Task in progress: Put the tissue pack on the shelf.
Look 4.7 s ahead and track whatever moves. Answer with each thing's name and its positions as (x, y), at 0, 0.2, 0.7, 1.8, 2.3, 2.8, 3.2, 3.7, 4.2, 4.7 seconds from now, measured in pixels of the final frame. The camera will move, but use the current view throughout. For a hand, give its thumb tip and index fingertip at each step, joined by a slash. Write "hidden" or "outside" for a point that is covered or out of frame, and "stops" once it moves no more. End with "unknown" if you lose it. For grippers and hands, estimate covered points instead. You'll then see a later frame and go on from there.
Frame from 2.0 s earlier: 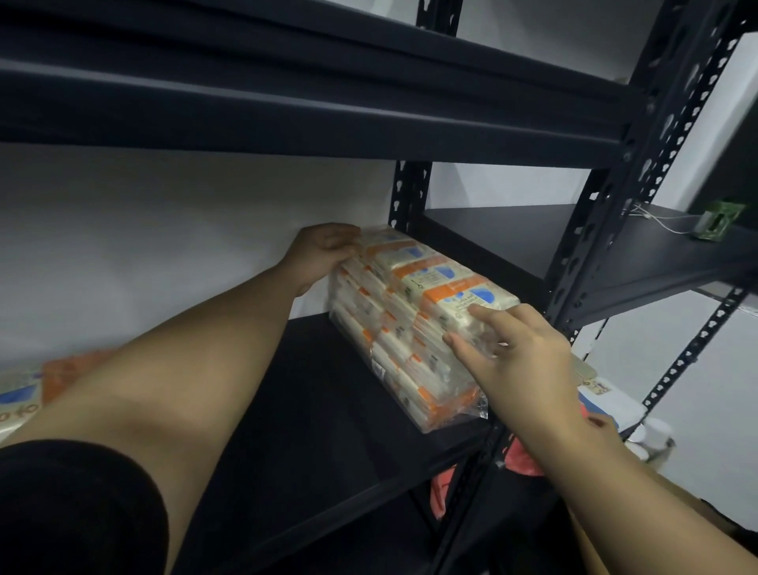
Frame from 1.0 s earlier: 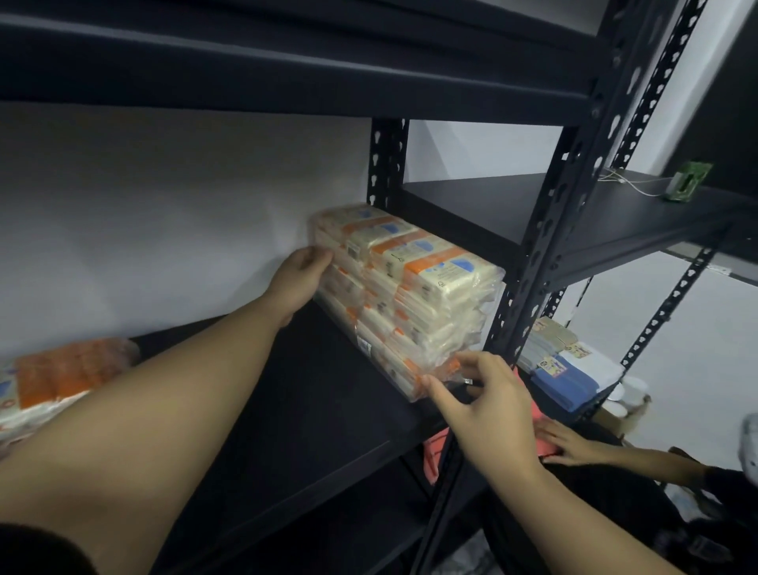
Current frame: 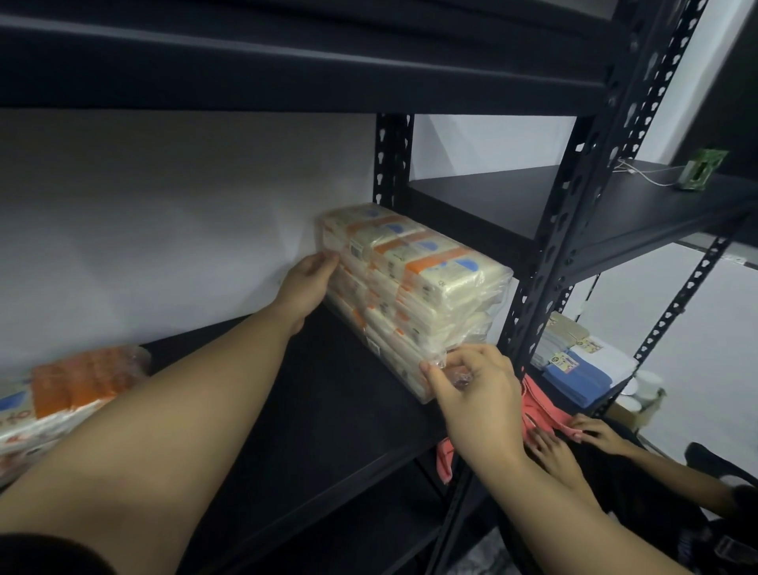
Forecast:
orange and white tissue pack: (41, 400) (41, 400) (41, 400) outside outside (131, 451) (139, 444) (223, 289) (398, 196) (419, 213)
left hand: (338, 250)/(334, 255) (338, 241)/(334, 249) (344, 240)/(347, 241) (136, 379)/(127, 354) (65, 441)/(43, 375) (180, 460)/(171, 379) (64, 501)/(38, 410) (147, 314)/(114, 291) (322, 195)/(328, 186) (352, 199)/(345, 194)
right hand: (424, 368)/(438, 377) (422, 368)/(454, 368) (429, 329)/(502, 269) (327, 408)/(353, 352) (234, 441)/(261, 386) (212, 470)/(250, 378) (224, 463)/(252, 377) (293, 332)/(325, 255) (430, 248)/(472, 185) (439, 251)/(475, 205)

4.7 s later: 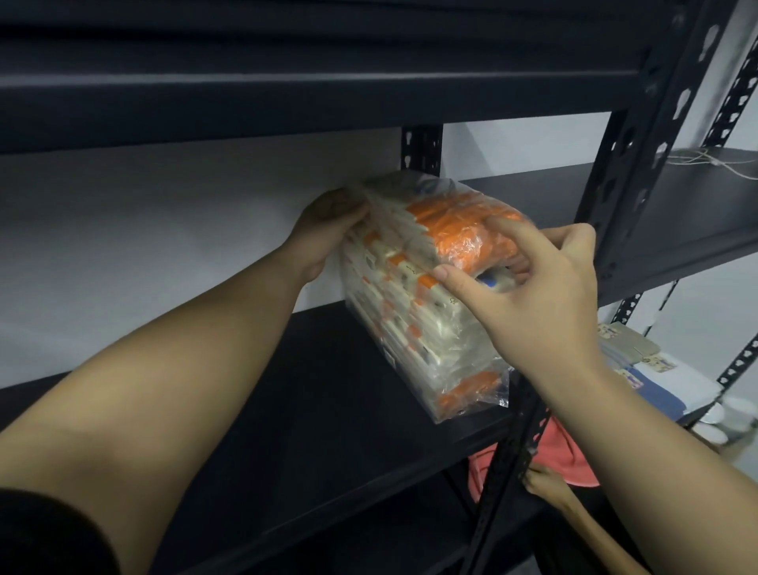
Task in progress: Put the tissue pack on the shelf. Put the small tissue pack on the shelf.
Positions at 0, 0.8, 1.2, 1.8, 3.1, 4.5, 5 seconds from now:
orange and white tissue pack: (436, 221) (425, 204) stops
left hand: (369, 206)/(365, 200) (352, 276)/(332, 251) (307, 383)/(290, 337) outside/(234, 535) outside outside outside
right hand: (441, 266)/(487, 214) (430, 334)/(483, 261) (380, 440)/(419, 373) outside/(379, 503) outside outside outside

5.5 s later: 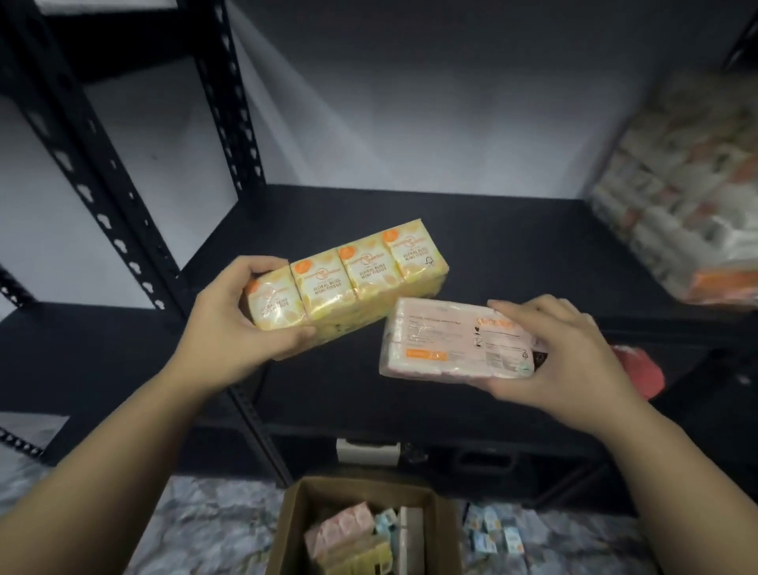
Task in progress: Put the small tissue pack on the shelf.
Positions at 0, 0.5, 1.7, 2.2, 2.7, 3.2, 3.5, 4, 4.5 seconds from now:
small yellow tissue pack: (347, 285) (385, 249) (357, 226) (368, 218) (368, 217) (374, 191) (378, 177) stops
small pink tissue pack: (459, 341) (506, 271) (496, 250) (511, 236) (511, 237) (510, 238) stops
left hand: (315, 341)/(290, 273) (361, 273)/(347, 225) (368, 235)/(364, 191) (406, 210)/(378, 201) (407, 241)/(387, 192) (408, 211)/(392, 167) (410, 198)/(396, 160) (457, 205)/(447, 198) (474, 222)/(458, 226)
right hand: (483, 385)/(488, 306) (516, 290)/(517, 229) (462, 232)/(480, 219) (484, 210)/(489, 211) (482, 213)/(489, 211) (481, 215)/(488, 213) (481, 214)/(489, 211) (485, 215)/(497, 201) (548, 217)/(576, 210)

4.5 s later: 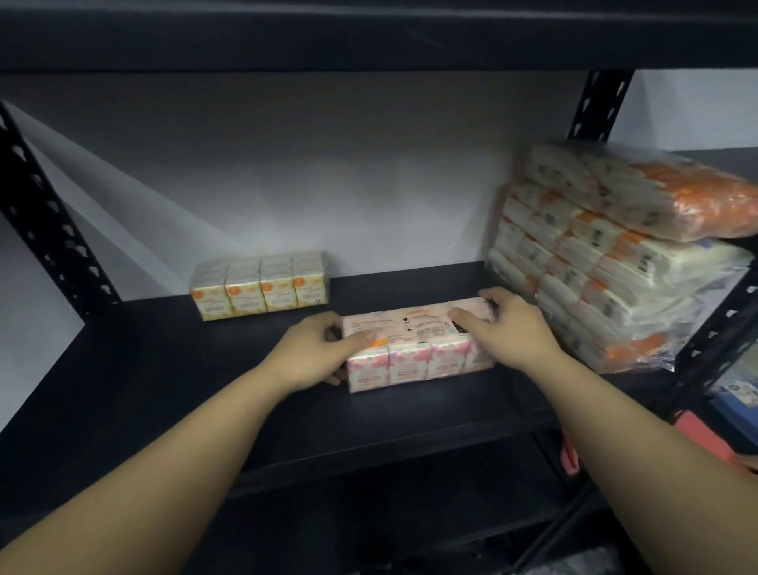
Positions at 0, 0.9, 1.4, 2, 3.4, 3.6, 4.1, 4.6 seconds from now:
small yellow tissue pack: (261, 286) (261, 286) (261, 286) (261, 286) (262, 276) (263, 277) (237, 296) (237, 296)
small pink tissue pack: (418, 344) (414, 322) (407, 330) (391, 282) (384, 267) stops
left hand: (374, 333)/(359, 333) (364, 328)/(341, 302) (357, 371)/(332, 329) (349, 379)/(325, 331) (289, 298)/(274, 265) (286, 306)/(272, 263) (301, 372)/(266, 337) outside/(254, 505)
right hand: (453, 309)/(478, 290) (457, 323)/(488, 303) (397, 350)/(414, 297) (370, 299)/(379, 260) (358, 286)/(375, 251) (357, 287)/(373, 251) (349, 344)/(363, 308) (337, 535)/(352, 469)

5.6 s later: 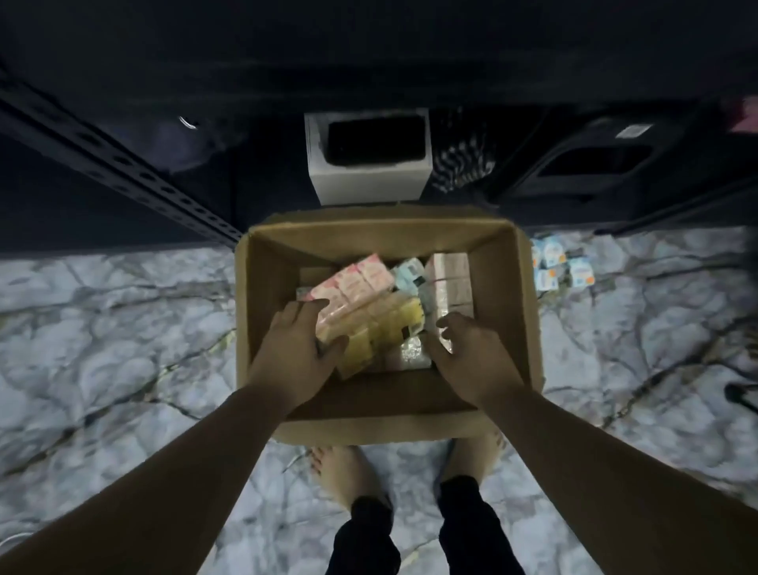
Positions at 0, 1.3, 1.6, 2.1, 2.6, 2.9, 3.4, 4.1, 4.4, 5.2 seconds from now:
small yellow tissue pack: (373, 332) (481, 310) hidden hidden hidden hidden hidden hidden hidden hidden
small pink tissue pack: (347, 290) (365, 251) hidden hidden hidden hidden hidden hidden hidden hidden
left hand: (343, 339)/(327, 303) (359, 339)/(313, 240) unknown
right hand: (421, 337)/(434, 329) (460, 308)/(547, 246) unknown

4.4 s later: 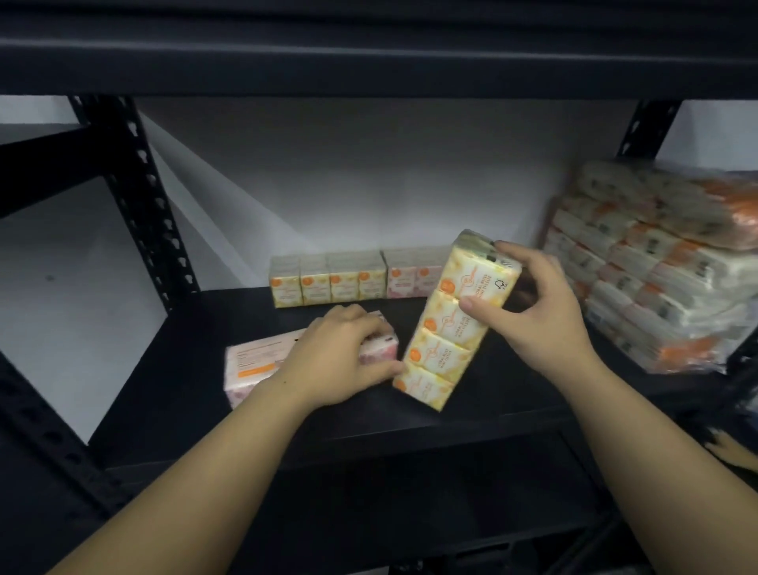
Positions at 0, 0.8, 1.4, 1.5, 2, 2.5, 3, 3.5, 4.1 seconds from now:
small yellow tissue pack: (458, 320) (501, 347) (448, 325) (419, 319) (328, 308) (327, 306) (330, 302) stops
small pink tissue pack: (306, 359) (309, 365) (243, 372) (243, 371) (236, 373) (235, 373) (236, 374) (292, 370) (296, 369)
left hand: (405, 365)/(395, 326) (457, 368)/(438, 300) (368, 366)/(316, 314) (355, 372)/(308, 310) (296, 386)/(254, 317) (295, 385)/(258, 325) (297, 384)/(258, 326) (353, 382)/(314, 320) (255, 378)/(235, 361)
right hand: (465, 304)/(492, 246) (524, 352)/(550, 312) (434, 331)/(465, 295) (409, 323)/(443, 287) (340, 314)/(366, 276) (342, 311)/(382, 276) (344, 307)/(380, 274) (384, 317)/(397, 310) (358, 373)/(369, 325)

